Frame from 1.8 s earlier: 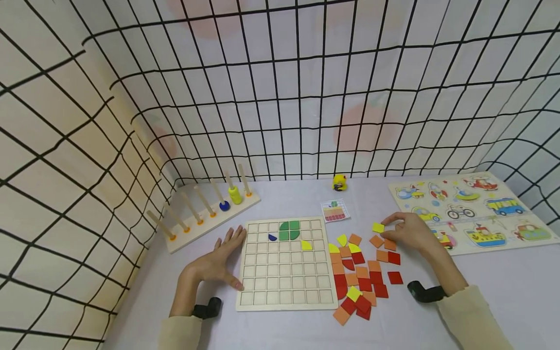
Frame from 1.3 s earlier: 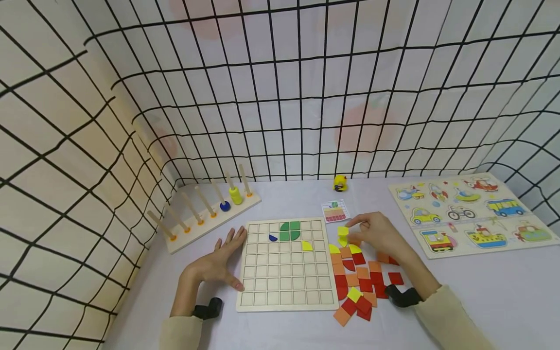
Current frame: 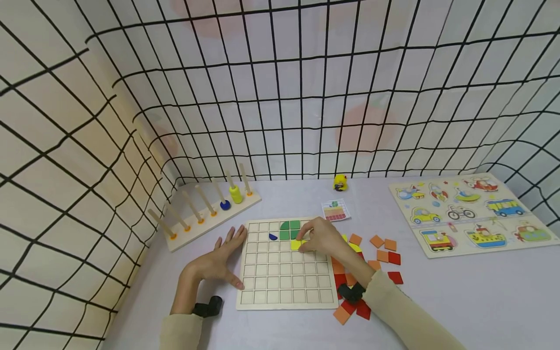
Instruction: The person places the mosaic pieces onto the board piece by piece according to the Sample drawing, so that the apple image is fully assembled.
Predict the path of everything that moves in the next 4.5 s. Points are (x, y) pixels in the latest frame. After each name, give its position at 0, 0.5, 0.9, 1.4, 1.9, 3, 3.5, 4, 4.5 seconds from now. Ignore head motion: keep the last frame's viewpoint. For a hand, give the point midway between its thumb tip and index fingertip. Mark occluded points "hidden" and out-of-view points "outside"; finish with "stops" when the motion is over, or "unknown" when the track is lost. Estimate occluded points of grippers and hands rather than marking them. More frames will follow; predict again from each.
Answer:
yellow quarter-circle tile: (355, 248) (355, 248) (353, 248) (355, 249) (354, 248) (357, 244) (315, 239) (285, 246) (286, 246)
right hand: (301, 245) (348, 240) (352, 248) (357, 249) (359, 250) (361, 244) (317, 240) (289, 248) (289, 248)

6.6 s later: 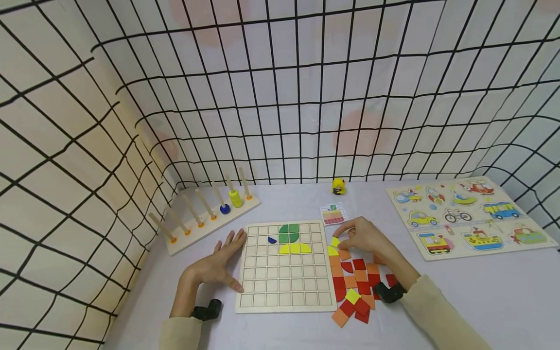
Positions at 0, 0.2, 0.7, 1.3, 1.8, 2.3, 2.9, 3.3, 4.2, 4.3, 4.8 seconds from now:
yellow quarter-circle tile: (336, 242) (336, 241) (336, 241) (337, 241) (337, 243) (338, 245) (336, 240) (336, 240) (272, 249) stops
right hand: (338, 241) (337, 241) (337, 240) (338, 240) (330, 236) (341, 242) (339, 242) (338, 240) (276, 251) stops

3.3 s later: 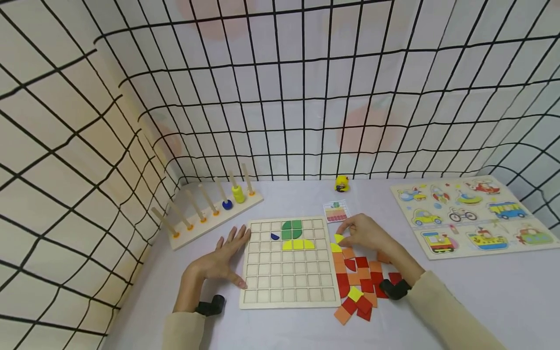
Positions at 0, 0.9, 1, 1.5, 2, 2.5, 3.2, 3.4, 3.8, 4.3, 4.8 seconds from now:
yellow quarter-circle tile: (339, 238) (275, 246) stops
right hand: (340, 238) (278, 248) (278, 247) (277, 246) (319, 235) (343, 253) (360, 285) stops

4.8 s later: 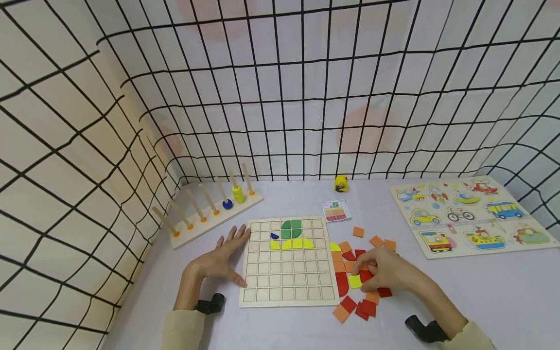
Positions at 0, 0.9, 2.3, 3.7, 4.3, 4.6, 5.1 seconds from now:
yellow square tile: (354, 281) (341, 259) (265, 245) stops
yellow quarter-circle tile: (334, 248) (334, 248) (334, 248) (337, 243) (340, 240) (309, 237) (254, 247)
right hand: (359, 281) (345, 259) (270, 245) (341, 243) (344, 240) (312, 237) (262, 247)

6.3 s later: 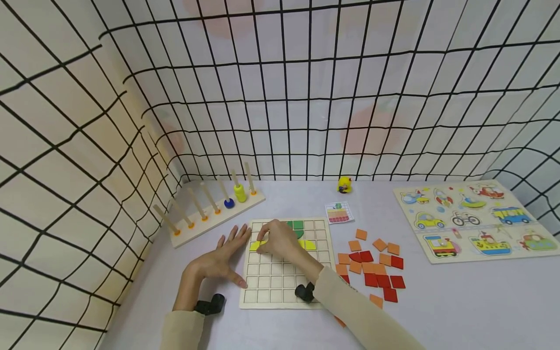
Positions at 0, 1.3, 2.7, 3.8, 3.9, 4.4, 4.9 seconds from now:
orange square tile: (361, 234) (362, 234) (324, 248) (311, 256) stops
right hand: (261, 246) (361, 237) (331, 248) (333, 250) (341, 250) (357, 259) (355, 246)

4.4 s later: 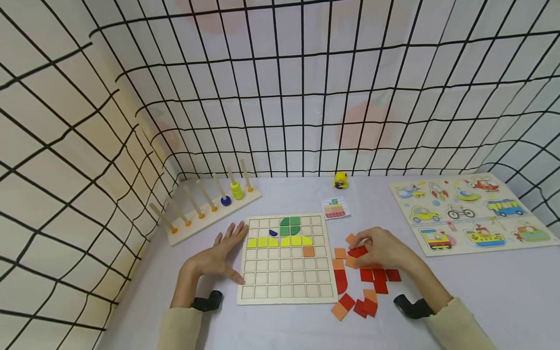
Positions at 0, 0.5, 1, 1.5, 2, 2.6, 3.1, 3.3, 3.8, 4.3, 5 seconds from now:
orange square tile: (351, 239) (349, 241) (350, 242) (310, 250) (298, 252) (297, 252) (297, 252) (297, 252) (297, 252) (297, 252) hidden
orange square tile: (340, 253) (340, 253) (340, 253) (340, 253) (340, 253) (340, 253) (340, 253) (340, 255) (339, 255) (321, 247) (285, 252)
right hand: (354, 254) (352, 241) (355, 242) (316, 249) (304, 252) (304, 251) (337, 251) (342, 256) (347, 256) (327, 248) (292, 254)

